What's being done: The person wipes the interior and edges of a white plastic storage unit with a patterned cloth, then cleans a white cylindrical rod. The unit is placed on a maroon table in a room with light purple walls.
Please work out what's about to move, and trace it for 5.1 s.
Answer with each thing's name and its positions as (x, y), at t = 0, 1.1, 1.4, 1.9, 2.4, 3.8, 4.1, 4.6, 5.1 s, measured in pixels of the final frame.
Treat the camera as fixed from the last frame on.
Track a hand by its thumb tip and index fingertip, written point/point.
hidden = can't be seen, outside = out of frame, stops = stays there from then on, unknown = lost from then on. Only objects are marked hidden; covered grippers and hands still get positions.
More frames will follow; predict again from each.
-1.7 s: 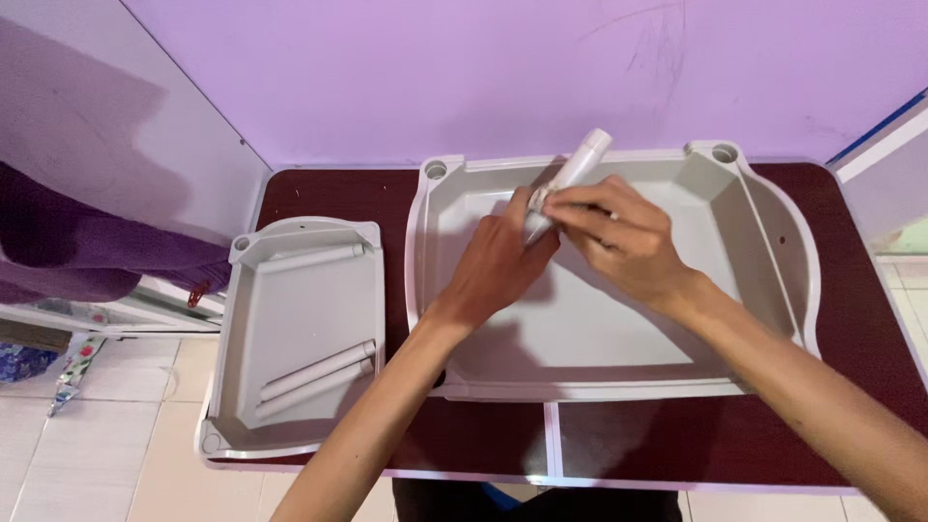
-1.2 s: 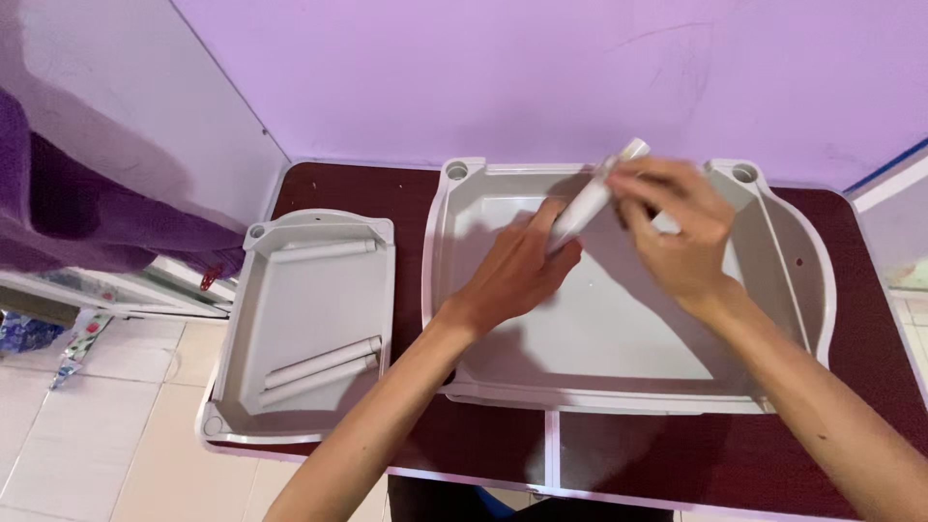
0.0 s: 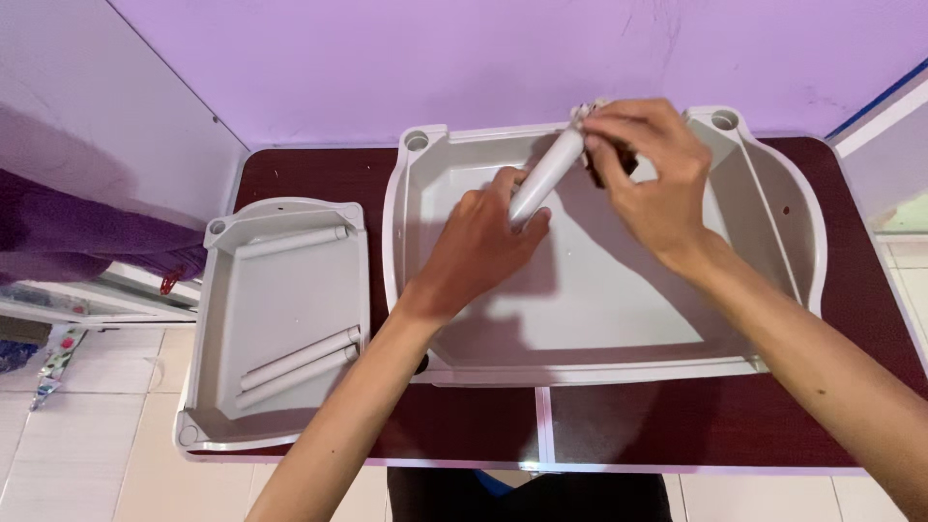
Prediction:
white cylindrical rod: (545, 177) (550, 176) (559, 161) (546, 178) (554, 177) (549, 175) (546, 177) (552, 175) (551, 170)
patterned cloth: (603, 145) (582, 168) (541, 184) (585, 169) (599, 156) (598, 162) (601, 164) stops
right hand: (588, 143)/(579, 126) (580, 167)/(568, 155) (560, 197)/(547, 190) (574, 170)/(571, 143) (594, 144)/(587, 129) (586, 153)/(582, 136) (588, 150)/(585, 138) (594, 141)/(588, 130) (586, 152)/(583, 138)

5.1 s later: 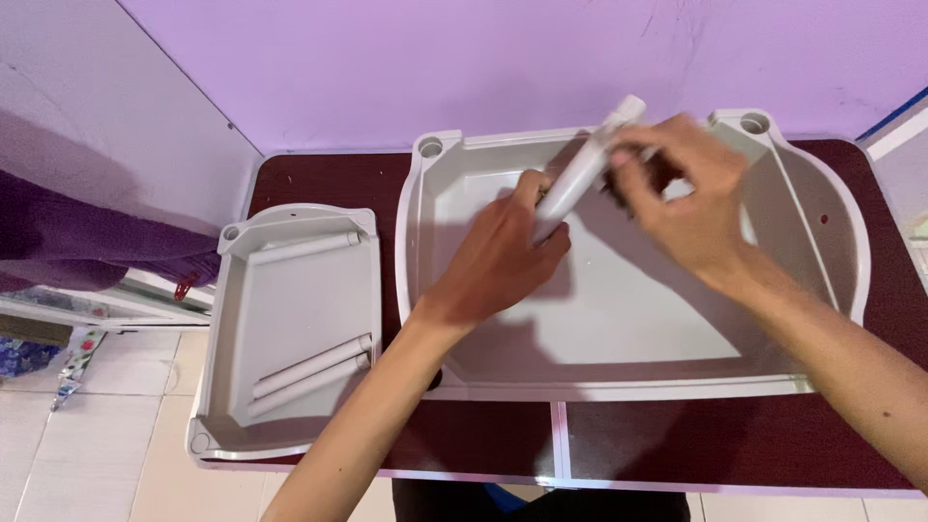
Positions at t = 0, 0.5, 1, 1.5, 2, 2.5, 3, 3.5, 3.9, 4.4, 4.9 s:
white cylindrical rod: (574, 180) (570, 179) (574, 168) (575, 173) (568, 183) (573, 185) (572, 190) (556, 195) (569, 206) (582, 184) (586, 172)
patterned cloth: (632, 168) (611, 194) (590, 214) (589, 217) (612, 186) (631, 171) (605, 212) (605, 198) (639, 182) (613, 203) (597, 218)
left hand: (560, 233)/(551, 194) (565, 226)/(555, 185) (564, 226)/(548, 201) (563, 223)/(547, 202) (569, 226)/(546, 207) (566, 230)/(553, 193) (561, 237)/(547, 201) (539, 229)/(538, 194) (540, 251)/(533, 226) (577, 234)/(556, 203) (577, 229)/(568, 183)
right hand: (611, 160)/(608, 146) (599, 185)/(593, 170) (583, 203)/(577, 186) (578, 203)/(570, 187) (599, 167)/(592, 154) (618, 155)/(616, 138) (599, 194)/(592, 176) (592, 183)/(587, 163) (621, 162)/(619, 145) (603, 196)/(598, 177) (600, 204)/(592, 190)

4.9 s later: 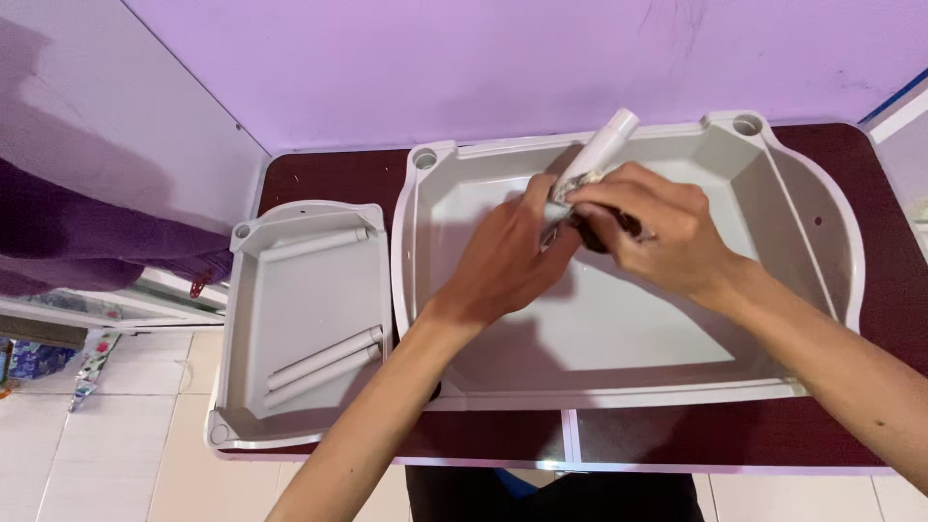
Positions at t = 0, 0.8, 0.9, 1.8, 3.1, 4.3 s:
white cylindrical rod: (579, 174) (568, 183) (572, 191) (574, 197) (574, 186) (578, 187)
patterned cloth: (592, 219) (593, 214) (628, 172) (592, 225) (623, 182) (621, 205)
left hand: (571, 231)/(561, 185) (572, 229)/(561, 191) (568, 233)/(558, 202) (575, 243)/(561, 212) (565, 238)/(545, 209) (568, 239)/(550, 203)
right hand: (594, 205)/(585, 191) (587, 199)/(576, 185) (609, 163)/(605, 152) (588, 217)/(578, 198) (615, 163)/(607, 148) (608, 183)/(605, 169)

